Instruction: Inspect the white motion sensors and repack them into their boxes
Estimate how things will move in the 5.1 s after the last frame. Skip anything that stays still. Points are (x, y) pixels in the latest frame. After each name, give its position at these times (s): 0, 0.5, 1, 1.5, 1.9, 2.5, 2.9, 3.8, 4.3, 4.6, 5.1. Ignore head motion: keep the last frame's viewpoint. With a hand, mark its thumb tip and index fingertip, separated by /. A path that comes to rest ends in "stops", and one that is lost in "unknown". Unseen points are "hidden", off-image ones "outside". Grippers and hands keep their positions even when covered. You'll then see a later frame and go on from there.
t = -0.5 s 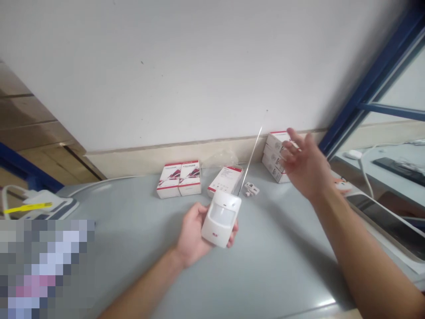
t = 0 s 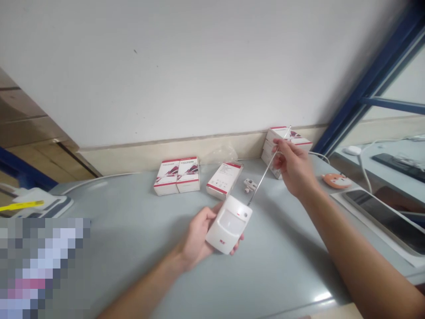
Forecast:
white motion sensor with antenna: (229, 225) (228, 225) (229, 225) (228, 227) (219, 216) (212, 205) (212, 205) (215, 208) (215, 209) (211, 205) (218, 204)
clear plastic bag: (220, 156) (220, 156) (220, 156) (220, 156) (220, 156) (220, 156) (220, 156) (239, 172) (236, 175) (228, 178) (227, 174)
left hand: (218, 213)/(237, 211) (217, 213)/(238, 214) (218, 215)/(238, 210) (218, 212)/(237, 212) (212, 199)/(231, 208) (203, 192)/(223, 197) (203, 192)/(223, 193) (206, 194)/(225, 200) (206, 193)/(225, 199) (203, 190)/(221, 194) (212, 197)/(211, 189)
right hand: (279, 139)/(273, 141) (281, 141)/(281, 132) (287, 139)/(294, 125) (287, 141)/(293, 124) (250, 162)/(247, 158) (233, 176)/(227, 173) (232, 165)/(229, 161) (254, 161)/(260, 157) (252, 164)/(255, 159) (238, 176)/(236, 168) (234, 178)/(232, 180)

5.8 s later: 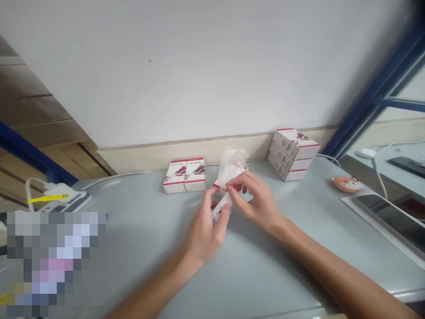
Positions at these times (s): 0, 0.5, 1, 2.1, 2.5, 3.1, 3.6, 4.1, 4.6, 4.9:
white motion sensor with antenna: (221, 205) (217, 203) (216, 201) (230, 177) (232, 168) (229, 173) (215, 173) stops
clear plastic bag: (232, 168) (233, 169) (222, 175) (238, 159) (232, 157) (230, 169) (216, 174) (217, 177) stops
left hand: (229, 208)/(223, 192) (214, 192)/(213, 186) (212, 193)/(213, 191) (229, 180)/(227, 172) (230, 178)/(231, 175) (233, 188)/(228, 175) (219, 171)/(218, 168) stops
right hand: (231, 188)/(228, 191) (228, 194)/(224, 192) (227, 197)/(218, 188) (242, 175)/(239, 165) (241, 174)/(237, 169) (232, 194)/(229, 178) (233, 186)/(239, 194) (237, 184)/(238, 190) (240, 178)/(238, 182) (240, 178)/(237, 171)

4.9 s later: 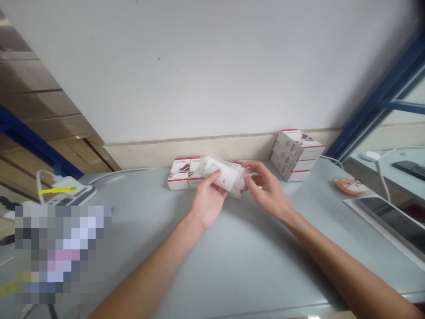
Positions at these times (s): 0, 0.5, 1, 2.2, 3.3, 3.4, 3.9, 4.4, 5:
white motion sensor with antenna: (219, 174) (221, 175) (220, 174) (231, 186) (231, 173) (234, 173) (234, 172) (225, 168) (223, 180)
clear plastic bag: (222, 175) (221, 175) (220, 174) (233, 184) (230, 171) (232, 171) (234, 172) (226, 168) (223, 179)
left hand: (222, 170)/(220, 164) (225, 172)/(222, 163) (226, 172)/(225, 163) (243, 192)/(241, 181) (240, 184)/(232, 177) (241, 188)/(233, 173) (235, 178)/(235, 173) (225, 170)/(224, 172) (229, 169)/(224, 167)
right hand: (244, 175)/(242, 169) (251, 170)/(240, 166) (241, 176)/(241, 172) (246, 176)/(248, 183) (250, 169)/(259, 179) (250, 170)/(258, 179) (256, 167)/(259, 176) (250, 175)/(252, 182) (230, 200)/(242, 184)

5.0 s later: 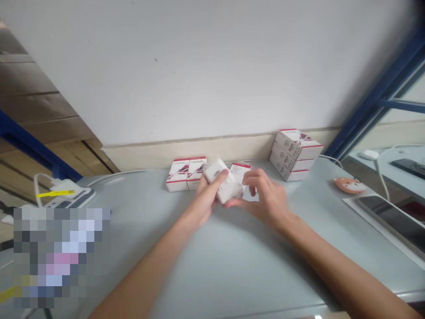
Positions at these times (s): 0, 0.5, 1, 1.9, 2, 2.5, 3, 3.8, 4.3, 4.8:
white motion sensor with antenna: (221, 181) (235, 175) (233, 178) (263, 153) (264, 152) (253, 158) (251, 163) (241, 165) (236, 167) (218, 189)
clear plastic bag: (221, 180) (235, 172) (233, 174) (264, 149) (265, 148) (255, 153) (253, 158) (243, 158) (238, 162) (218, 187)
red and white sensor box: (238, 175) (238, 175) (238, 175) (242, 176) (238, 173) (228, 199) (224, 200) (220, 197) (223, 197) (219, 205)
left hand: (228, 170)/(223, 168) (244, 189)/(234, 170) (242, 188)/(232, 167) (256, 182)/(245, 164) (247, 185)/(238, 162) (223, 215)/(233, 188) (222, 214)/(232, 190) (219, 211)/(222, 187) (227, 212)/(218, 182) (226, 211)/(206, 184)
right hand: (228, 201)/(240, 185) (233, 195)/(225, 177) (235, 195)/(231, 169) (254, 168)/(263, 144) (255, 166)/(266, 142) (246, 181)/(254, 152) (246, 184)/(246, 165) (246, 183)/(243, 168) (247, 176)/(250, 152) (238, 192)/(230, 189)

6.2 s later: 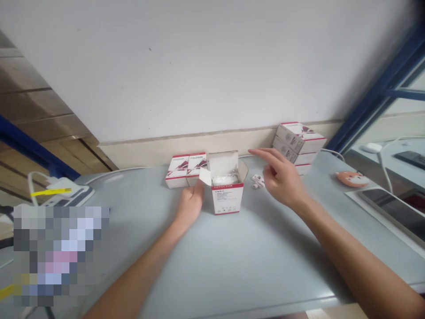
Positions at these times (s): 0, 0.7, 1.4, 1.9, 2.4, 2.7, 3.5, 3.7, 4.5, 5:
small white mounting bracket: (259, 180) (263, 178) (214, 174) (216, 180) (218, 174) (219, 178) (225, 176) stops
left hand: (205, 178)/(195, 198) (198, 178)/(190, 203) (203, 182)/(208, 192) (207, 192)/(210, 178) (204, 194)/(212, 177) (204, 194)/(212, 178) (221, 199)/(236, 181) (224, 195)/(236, 177) (220, 195)/(229, 180) (218, 192)/(202, 169)
right hand: (269, 171)/(249, 152) (260, 180)/(260, 182) (223, 173)/(216, 172) (223, 176)/(220, 185) (230, 178)/(218, 178) (233, 186)/(219, 182) (259, 185)/(255, 188) (261, 177)/(256, 179) (245, 186)/(219, 182) (240, 182)/(238, 172)

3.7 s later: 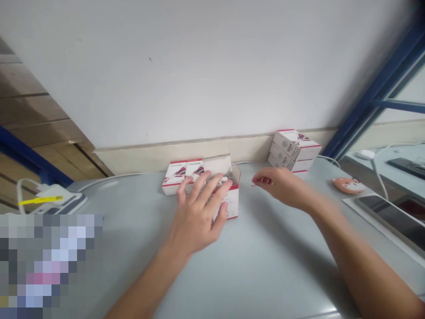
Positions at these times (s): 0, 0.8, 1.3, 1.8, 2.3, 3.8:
red and white sensor box: (228, 200) (228, 200) (223, 204) (226, 204) (225, 202) (170, 165)
left hand: (223, 203)/(234, 185) (219, 204)/(227, 188) (216, 200)/(201, 176) (219, 203)/(222, 185) (218, 204)/(221, 188) (157, 178)/(170, 178)
right hand: (260, 184)/(254, 186) (243, 194)/(217, 190) (238, 190)/(236, 180) (236, 196)/(243, 177) (239, 197)/(236, 196) (169, 182)/(157, 178)

